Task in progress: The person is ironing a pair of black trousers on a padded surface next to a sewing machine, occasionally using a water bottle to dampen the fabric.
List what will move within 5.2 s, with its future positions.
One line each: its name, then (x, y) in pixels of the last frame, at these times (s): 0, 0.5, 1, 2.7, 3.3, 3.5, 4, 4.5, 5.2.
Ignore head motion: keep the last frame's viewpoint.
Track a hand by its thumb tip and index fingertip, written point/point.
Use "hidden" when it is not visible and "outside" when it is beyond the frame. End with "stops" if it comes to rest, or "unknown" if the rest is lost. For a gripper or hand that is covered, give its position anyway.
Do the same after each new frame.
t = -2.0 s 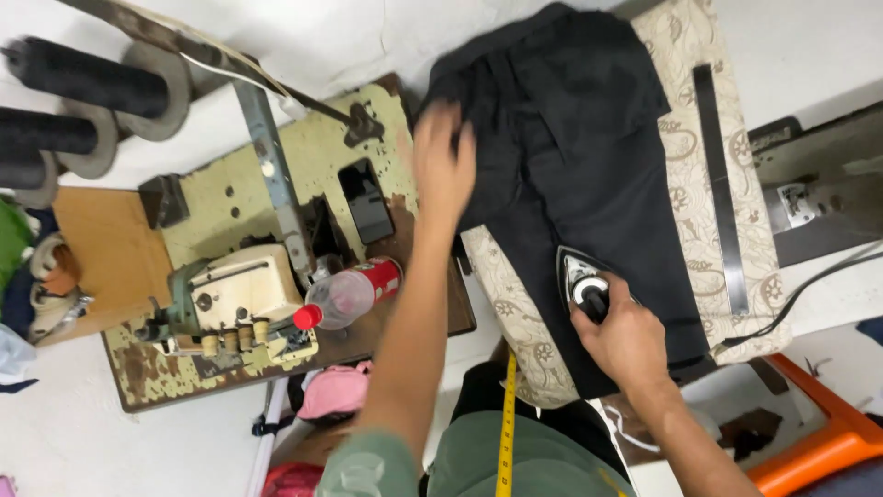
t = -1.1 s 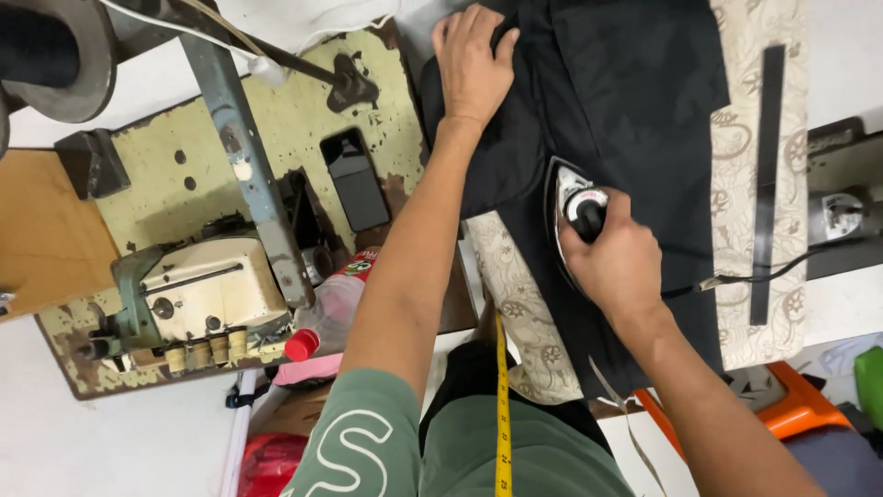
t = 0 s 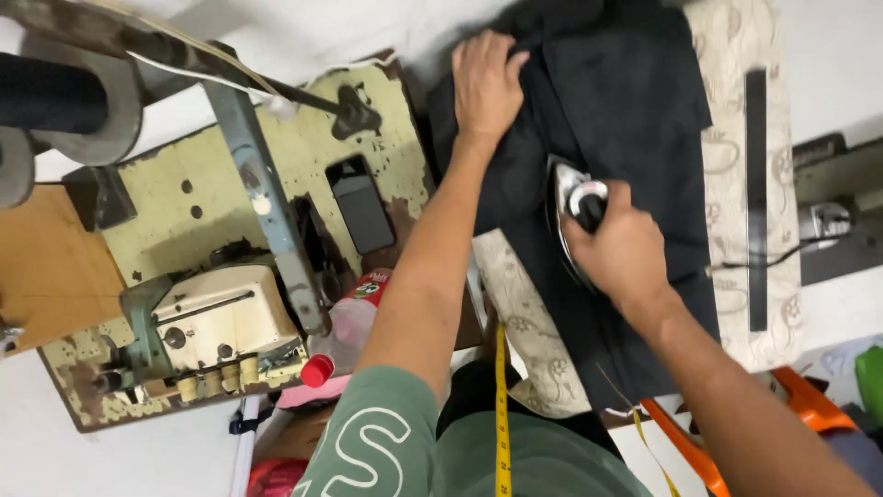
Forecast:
clothes iron: (581, 210) (616, 332) (590, 252) (590, 258) (581, 216) (585, 222) (581, 211) (574, 194) (576, 190)
left hand: (522, 56)/(514, 54) (517, 59)/(508, 58) (516, 53)/(511, 50) (515, 52)/(508, 25) (517, 45)/(507, 49) (517, 46)/(506, 48) (514, 45)/(505, 51) (515, 43)/(505, 50) (516, 60)/(509, 63)
right hand: (566, 221)/(605, 200) (603, 346)/(641, 320) (578, 264)/(613, 236) (578, 271)/(613, 244) (565, 225)/(608, 204) (568, 228)/(607, 206) (565, 217)/(603, 197) (560, 200)/(598, 176) (563, 196)/(601, 173)

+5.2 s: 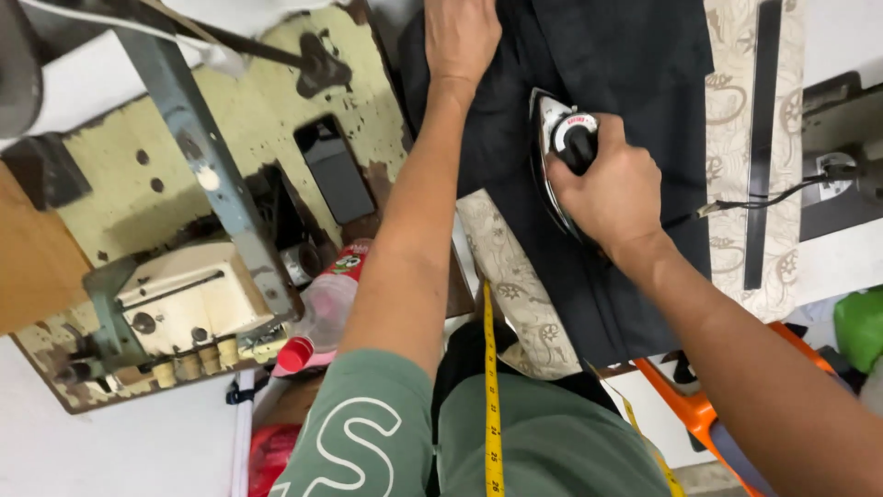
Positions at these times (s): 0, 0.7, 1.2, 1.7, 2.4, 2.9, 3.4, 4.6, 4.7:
clothes iron: (567, 149) (570, 151) (572, 150) (569, 175) outside outside stops
long dark metal ruler: (762, 144) (762, 144) (762, 144) (762, 144) (742, 156) (620, 226) (575, 213) hidden hidden
right hand: (553, 157)/(594, 129) (556, 161)/(594, 130) (557, 159)/(596, 129) (557, 185)/(600, 162) outside outside outside (554, 236)/(577, 186) (559, 237)/(580, 190)

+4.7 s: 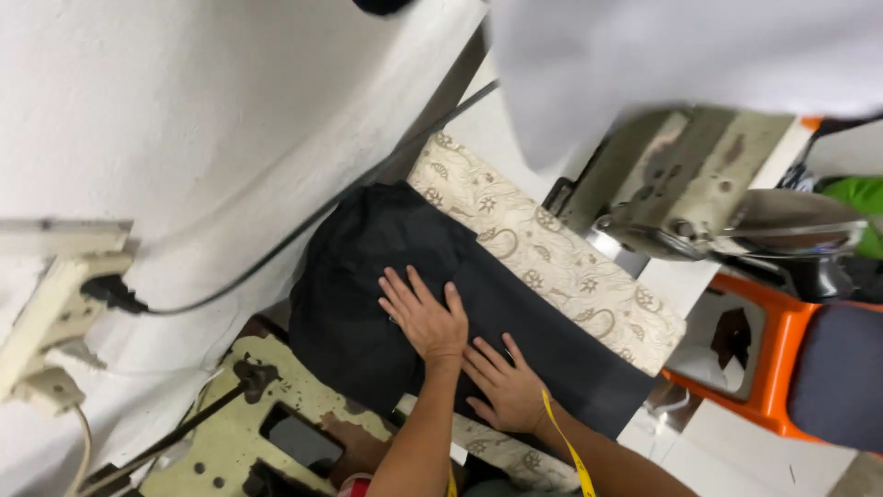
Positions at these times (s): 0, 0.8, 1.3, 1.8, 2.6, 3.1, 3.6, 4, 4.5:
clothes iron: (789, 243) (789, 243) (789, 243) (789, 243) (789, 243) (789, 243) (745, 324) (501, 392) (464, 368)
black trousers: (455, 297) (455, 297) (459, 296) (473, 311) (475, 292) stops
long dark metal ruler: hidden (635, 358) (593, 239) stops
left hand: (447, 283)/(407, 267) (557, 460)/(538, 432) (513, 419)/(509, 421) outside (430, 357)/(389, 335) (429, 347)/(401, 334) (420, 341)/(398, 319) (410, 349)/(388, 327) (387, 336)/(363, 321)
right hand: (467, 401)/(458, 359) (671, 446)/(669, 413) (610, 368)/(620, 357) (680, 426)/(675, 403) (430, 365)/(415, 304) unknown

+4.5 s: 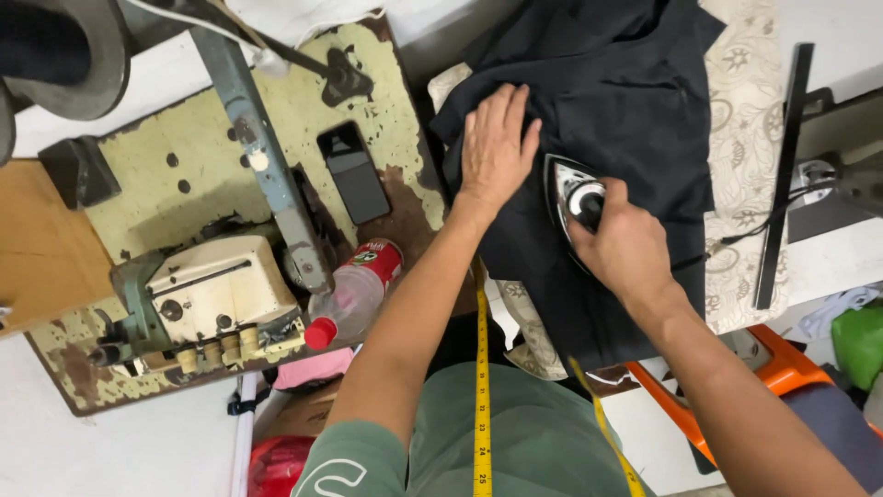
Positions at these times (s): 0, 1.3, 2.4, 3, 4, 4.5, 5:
clothes iron: (582, 207) (573, 193) (573, 179) (589, 270) outside outside outside
black trousers: (593, 152) (595, 140) (599, 140) (603, 184) (623, 236) (601, 205) (605, 209)
left hand: (537, 121)/(524, 86) outside (532, 65)/(507, 66) (531, 70)/(507, 66) (608, 306)/(602, 280) (637, 355)/(668, 335) (666, 321)/(693, 296)
right hand: (568, 217)/(606, 189) (570, 216)/(604, 195) (572, 193)/(605, 171) (583, 297)/(614, 270) outside outside (763, 362)/(778, 373)

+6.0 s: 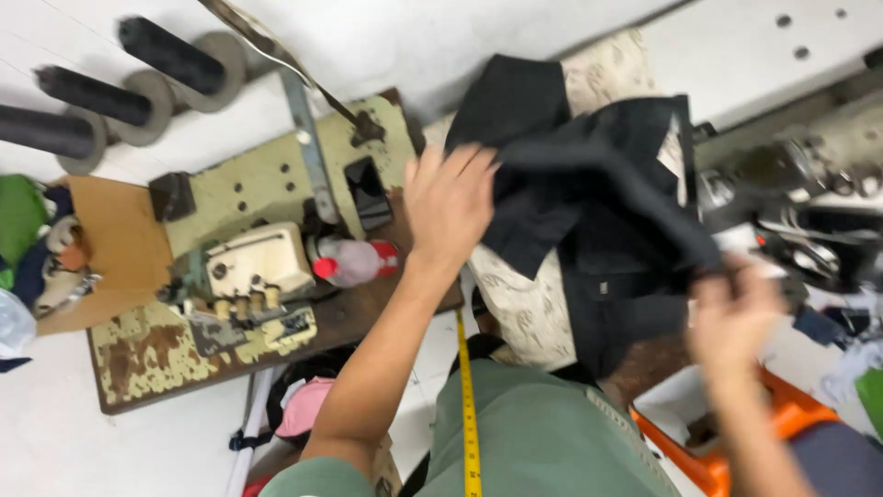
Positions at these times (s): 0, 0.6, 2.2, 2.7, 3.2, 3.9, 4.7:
clothes iron: (821, 243) (821, 243) (821, 243) (821, 243) (821, 243) (821, 243) (764, 316)
black trousers: (586, 200) (567, 222) (551, 149) (535, 204) stops
left hand: (498, 163)/(496, 150) (456, 286)/(438, 272) (339, 42)/(346, 88) (474, 310)/(482, 297) (548, 269)/(549, 246) (555, 267)/(557, 241) (563, 229)/(571, 228)
right hand: (716, 271)/(720, 259) (632, 358)/(648, 330) unknown

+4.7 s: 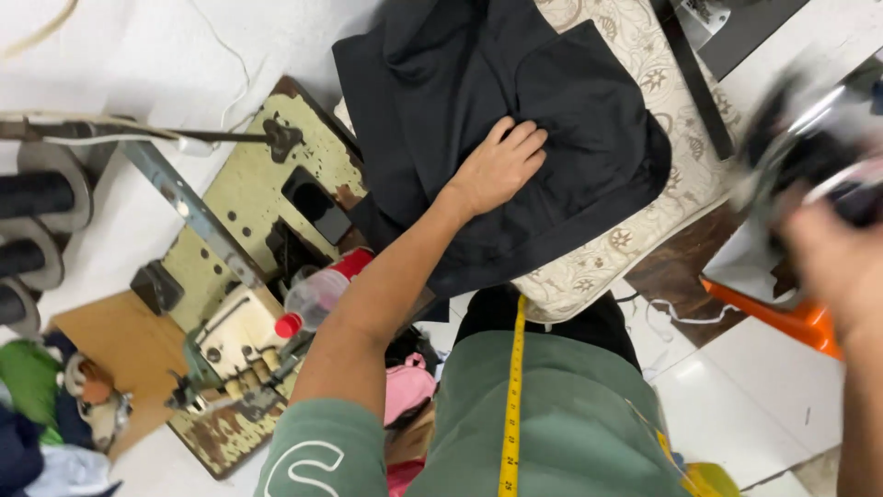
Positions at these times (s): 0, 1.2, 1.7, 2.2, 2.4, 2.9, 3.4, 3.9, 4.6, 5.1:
clothes iron: (821, 159) (563, 248) (561, 247) (560, 241) (558, 210) (547, 194) (537, 177) (542, 180) (546, 200) (556, 220)
left hand: (528, 162)/(538, 156) (535, 134)/(525, 132) (531, 136)/(521, 133) (530, 136)/(523, 133) (531, 137)/(525, 132) (507, 104)/(503, 75) (501, 101)/(491, 96) (508, 108)/(494, 95) (515, 107)/(497, 95) (515, 105)/(497, 94)
right hand: (795, 200)/(825, 185) (546, 256)/(581, 232) (542, 260)/(577, 239) (541, 251)/(578, 240) (536, 227)/(576, 215) (527, 205)/(563, 181) (518, 190)/(556, 172) (523, 195)/(558, 177) (529, 216)/(565, 201) (537, 231)/(574, 215)

